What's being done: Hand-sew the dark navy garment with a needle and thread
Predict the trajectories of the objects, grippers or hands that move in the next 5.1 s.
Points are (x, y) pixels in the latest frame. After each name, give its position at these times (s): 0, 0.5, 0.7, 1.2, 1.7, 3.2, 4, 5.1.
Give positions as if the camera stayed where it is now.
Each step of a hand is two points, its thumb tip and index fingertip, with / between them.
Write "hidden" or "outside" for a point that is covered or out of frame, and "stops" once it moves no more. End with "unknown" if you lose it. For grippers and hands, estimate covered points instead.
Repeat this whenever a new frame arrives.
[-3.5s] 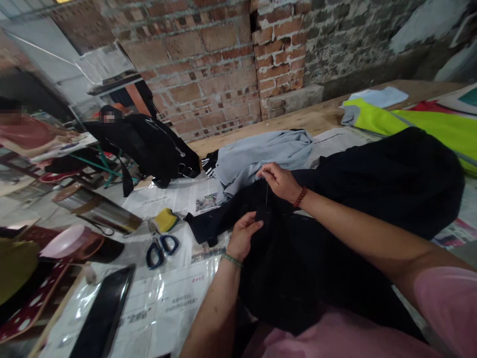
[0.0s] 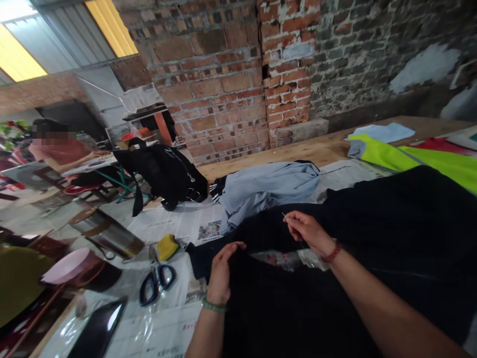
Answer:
dark navy garment: (335, 273) (344, 275) (346, 275) (336, 263) (333, 251) (331, 248) stops
sewing needle with thread: (284, 215) (286, 216) (287, 216) (285, 166) (282, 224) (278, 249) stops
left hand: (236, 244)/(243, 244) (260, 254)/(262, 245) (295, 277)/(302, 271) (266, 238)/(267, 240) (268, 258)/(273, 253) (277, 260)/(277, 259) stops
right hand: (285, 219)/(284, 222) (288, 219)/(285, 223) (290, 218)/(287, 222) (285, 175)/(281, 179) (286, 223)/(283, 224) (285, 243)/(277, 248) (282, 246)/(276, 251) (283, 248)/(278, 253)

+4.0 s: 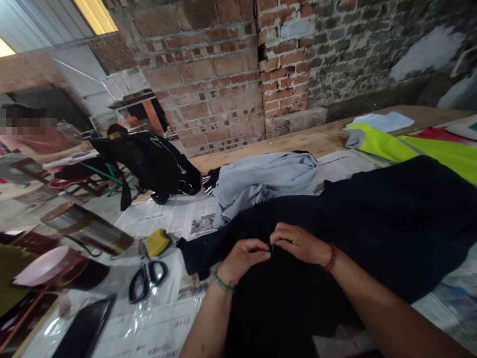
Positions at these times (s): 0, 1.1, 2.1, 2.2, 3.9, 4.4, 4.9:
dark navy garment: (328, 241) (330, 240) (332, 246) (330, 245) (332, 260) (340, 257) (340, 258)
sewing needle with thread: (271, 248) (273, 247) (273, 256) (273, 256) (403, 219) hidden hidden
left hand: (272, 256)/(271, 253) (274, 257)/(274, 255) (270, 248)/(270, 252) (269, 247)/(268, 251) (264, 262)/(266, 252) stops
right hand: (277, 242)/(271, 247) (278, 244)/(273, 249) (282, 242)/(273, 239) (281, 252)/(271, 245) (388, 225)/(385, 229) unknown

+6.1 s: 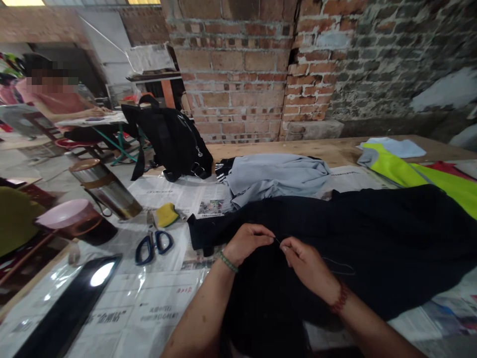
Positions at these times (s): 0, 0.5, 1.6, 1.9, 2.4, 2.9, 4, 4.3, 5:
dark navy garment: (339, 254) (339, 253) (335, 240) (335, 240) (334, 240) (334, 240) (333, 242) (335, 241) (332, 251)
sewing needle with thread: (277, 241) (281, 241) (279, 241) (276, 234) (277, 229) (278, 225) (276, 229) (285, 216) (330, 171)
left hand: (275, 240)/(277, 238) (275, 241)/(277, 240) (280, 243)/(279, 249) (278, 233)/(282, 232) (278, 232)/(280, 233) (278, 234)/(275, 237) (280, 234)/(278, 238) (279, 234)/(275, 240) (270, 235)/(268, 234)
right hand: (284, 246)/(282, 255) (289, 241)/(285, 241) (287, 221)/(285, 214) (287, 227)/(277, 229) (279, 228)/(278, 230) (279, 219)/(281, 223) (280, 222)/(280, 223) (288, 212)/(289, 213) (328, 168)/(330, 169)

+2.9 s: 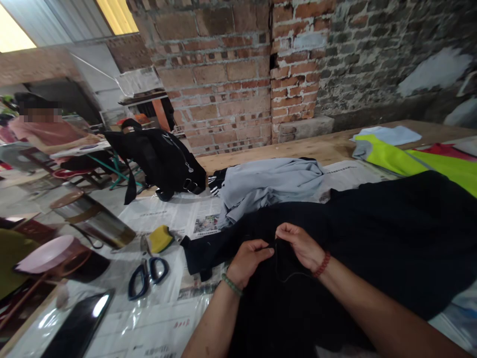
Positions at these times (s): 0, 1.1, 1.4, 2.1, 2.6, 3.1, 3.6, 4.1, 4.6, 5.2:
dark navy garment: (337, 251) (336, 253) (338, 252) (336, 263) (336, 266) (336, 266) (335, 266) (335, 265) (333, 260) (334, 258)
sewing needle with thread: (276, 239) (274, 244) (283, 227) (322, 175) (353, 146) (376, 130) (385, 121) (272, 215) (270, 242) (271, 245)
right hand: (276, 232)/(279, 236) (277, 236)/(278, 237) (284, 223)/(286, 224) (319, 173)/(322, 173) (349, 150)/(352, 145) (366, 140)/(368, 135) (380, 127)/(381, 122) (280, 214)/(273, 216) (278, 239)/(270, 244) (278, 242)/(271, 248)

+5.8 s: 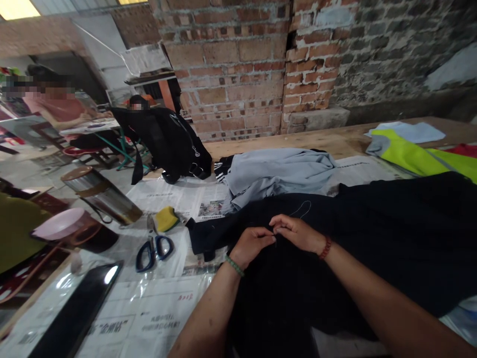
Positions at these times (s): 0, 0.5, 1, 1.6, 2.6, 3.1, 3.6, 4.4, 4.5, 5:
sewing needle with thread: (274, 232) (272, 231) (273, 231) (281, 206) (279, 143) (304, 109) (333, 93) (277, 240) stops
left hand: (278, 238)/(277, 241) (274, 234)/(274, 236) (275, 234)/(275, 235) (276, 239)/(274, 237) (277, 239)/(275, 238) (277, 240)/(275, 238) (277, 239)/(274, 238) (272, 235)/(269, 235) (273, 236)/(270, 235) (280, 242)/(280, 242)
right hand: (278, 231)/(269, 226) (281, 230)/(274, 226) (276, 232)/(274, 233) (281, 199)/(282, 202) (282, 139)/(279, 141) (309, 106)/(303, 107) (333, 97)/(331, 98) (286, 247)/(278, 250) (285, 247)/(278, 251) (283, 243)/(277, 247)

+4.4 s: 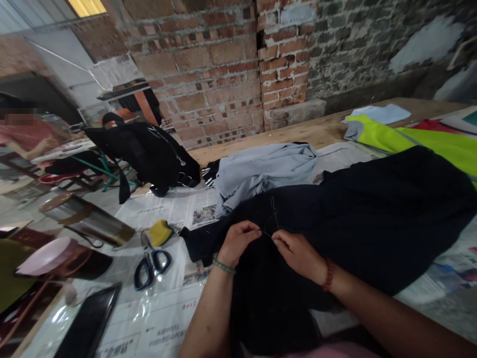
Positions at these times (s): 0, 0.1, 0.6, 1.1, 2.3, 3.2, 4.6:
sewing needle with thread: (269, 236) (269, 236) (271, 235) (261, 228) (260, 231) (265, 227) (268, 217)
left hand: (263, 232)/(261, 232) (264, 232)/(262, 232) (271, 237)/(272, 237) (259, 230)/(263, 229) (255, 237)/(260, 234) (261, 229)/(267, 227) (265, 233)/(266, 232)
right hand: (278, 241)/(272, 245) (277, 241)/(272, 246) (275, 237)/(270, 242) (282, 197)/(272, 192) (344, 232)/(331, 252) (275, 209)/(270, 201) (269, 206)/(272, 209)

